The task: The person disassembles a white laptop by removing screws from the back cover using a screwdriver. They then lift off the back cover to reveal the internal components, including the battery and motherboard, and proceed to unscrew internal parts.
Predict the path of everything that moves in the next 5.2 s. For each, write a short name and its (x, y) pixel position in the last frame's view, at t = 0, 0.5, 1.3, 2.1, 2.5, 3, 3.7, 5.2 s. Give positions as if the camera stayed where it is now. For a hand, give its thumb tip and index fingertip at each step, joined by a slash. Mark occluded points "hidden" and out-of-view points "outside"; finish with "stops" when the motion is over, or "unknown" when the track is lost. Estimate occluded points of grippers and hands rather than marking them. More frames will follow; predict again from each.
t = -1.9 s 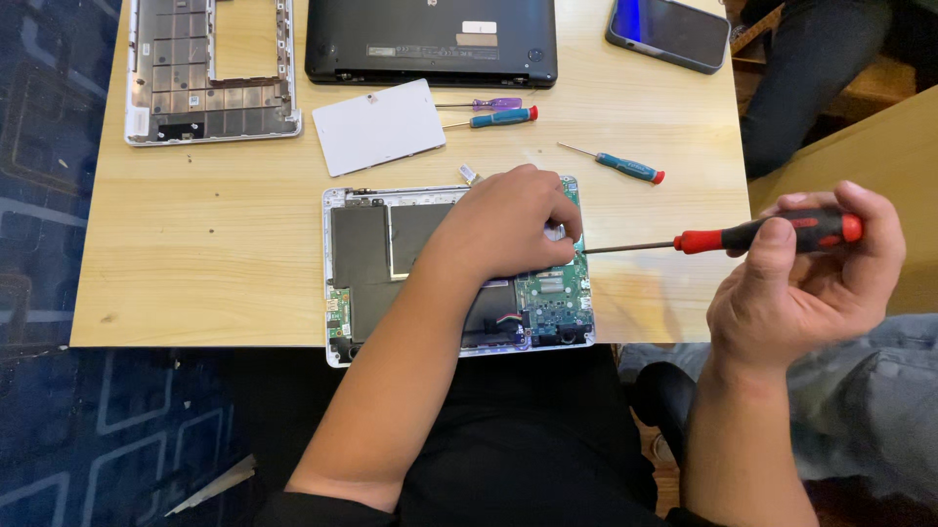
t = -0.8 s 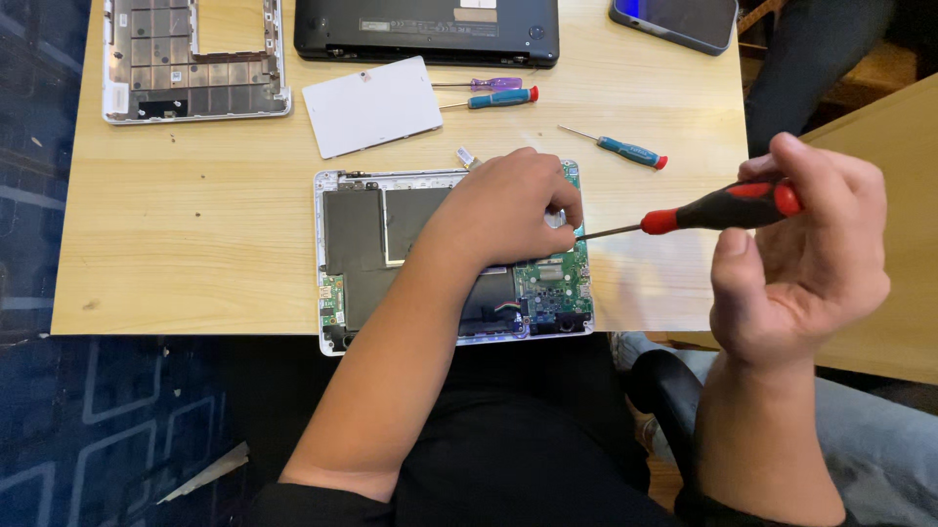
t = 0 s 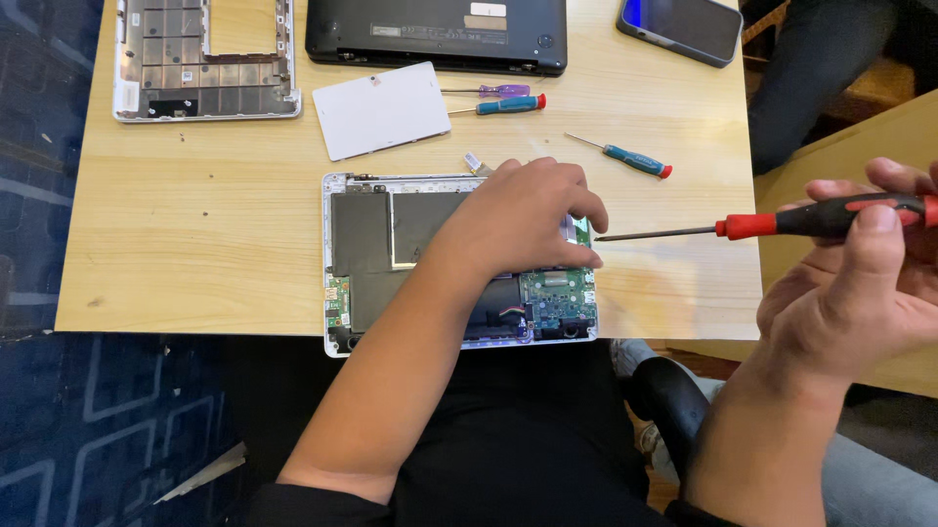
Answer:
large red and black screwdriver: (769, 224) (707, 235) (683, 121) outside outside outside (559, 43) outside
left hand: (594, 262)/(595, 240) (391, 180)/(375, 181) (160, 188)/(162, 175) (158, 191)/(160, 172) (159, 191)/(164, 172) (301, 73)/(277, 18) (489, 205)/(497, 183) (486, 202)/(499, 176)
right hand: (881, 210)/(931, 176) (774, 209)/(760, 205) (814, 45)/(792, 63) (737, 11)/(707, 47) (722, 8)/(703, 35) (716, 17)/(681, 69) (713, 97)/(708, 118) (602, 123)/(636, 27)

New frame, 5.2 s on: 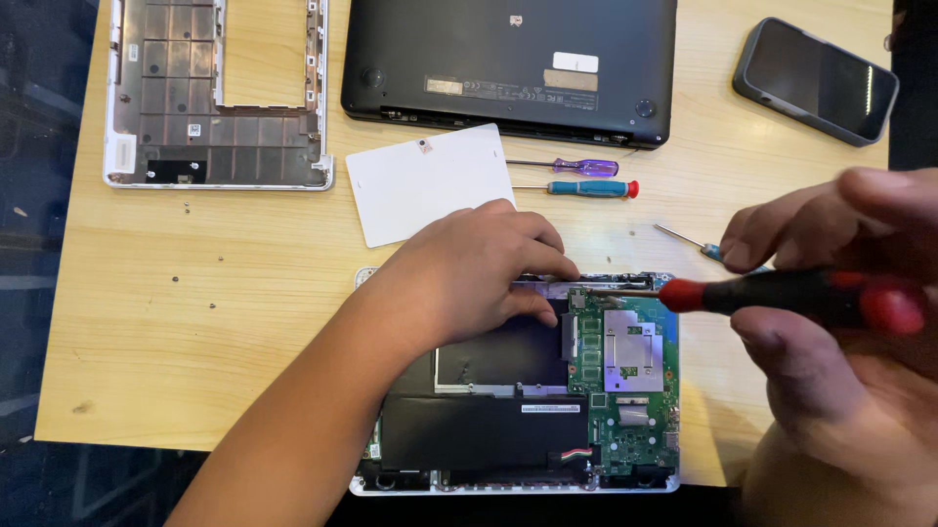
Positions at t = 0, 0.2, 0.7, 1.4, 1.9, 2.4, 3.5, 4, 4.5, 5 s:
large red and black screwdriver: (721, 296) (733, 297) (751, 309) (743, 297) (844, 165) (702, 231) stops
small teal screwdriver with red cap: (714, 252) (714, 252) (714, 252) (714, 252) (714, 252) (735, 264) (728, 306) (684, 301) (677, 301) (694, 304)
left hand: (555, 318)/(572, 280) (555, 315)/(576, 280) (564, 323)/(585, 276) (566, 331)/(580, 272) (562, 331)/(577, 266) (563, 332)/(577, 267) (566, 338)/(578, 267) stops
right hand: (767, 317)/(845, 193) (846, 314)/(869, 263) (797, 325)/(877, 266) (808, 288)/(840, 214) outside/(928, 103) (740, 270)/(789, 235) (718, 245)/(704, 249) (666, 253)/(663, 252) (636, 284)/(641, 238) (653, 279)/(660, 243)

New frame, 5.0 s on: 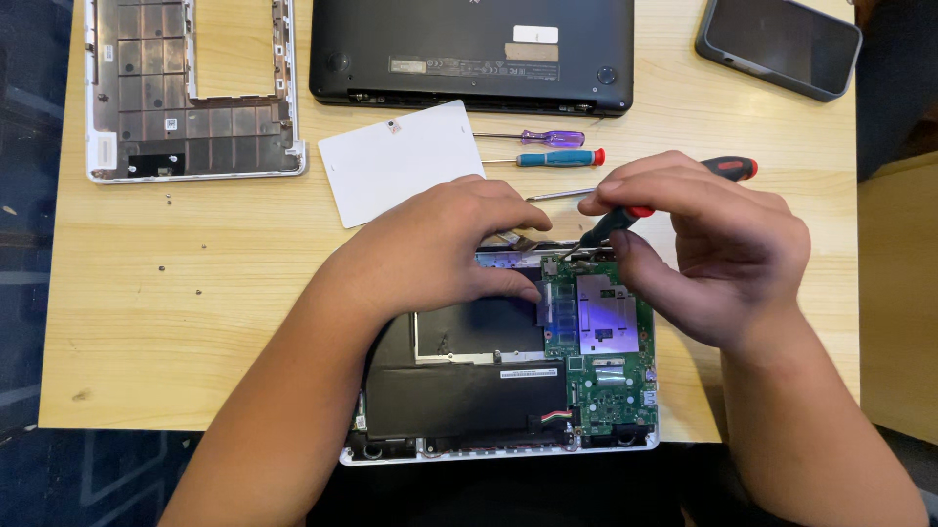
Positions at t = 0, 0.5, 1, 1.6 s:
right hand: (606, 232)/(608, 195) (595, 241)/(615, 202) (601, 228)/(621, 176) (621, 205)/(645, 174)

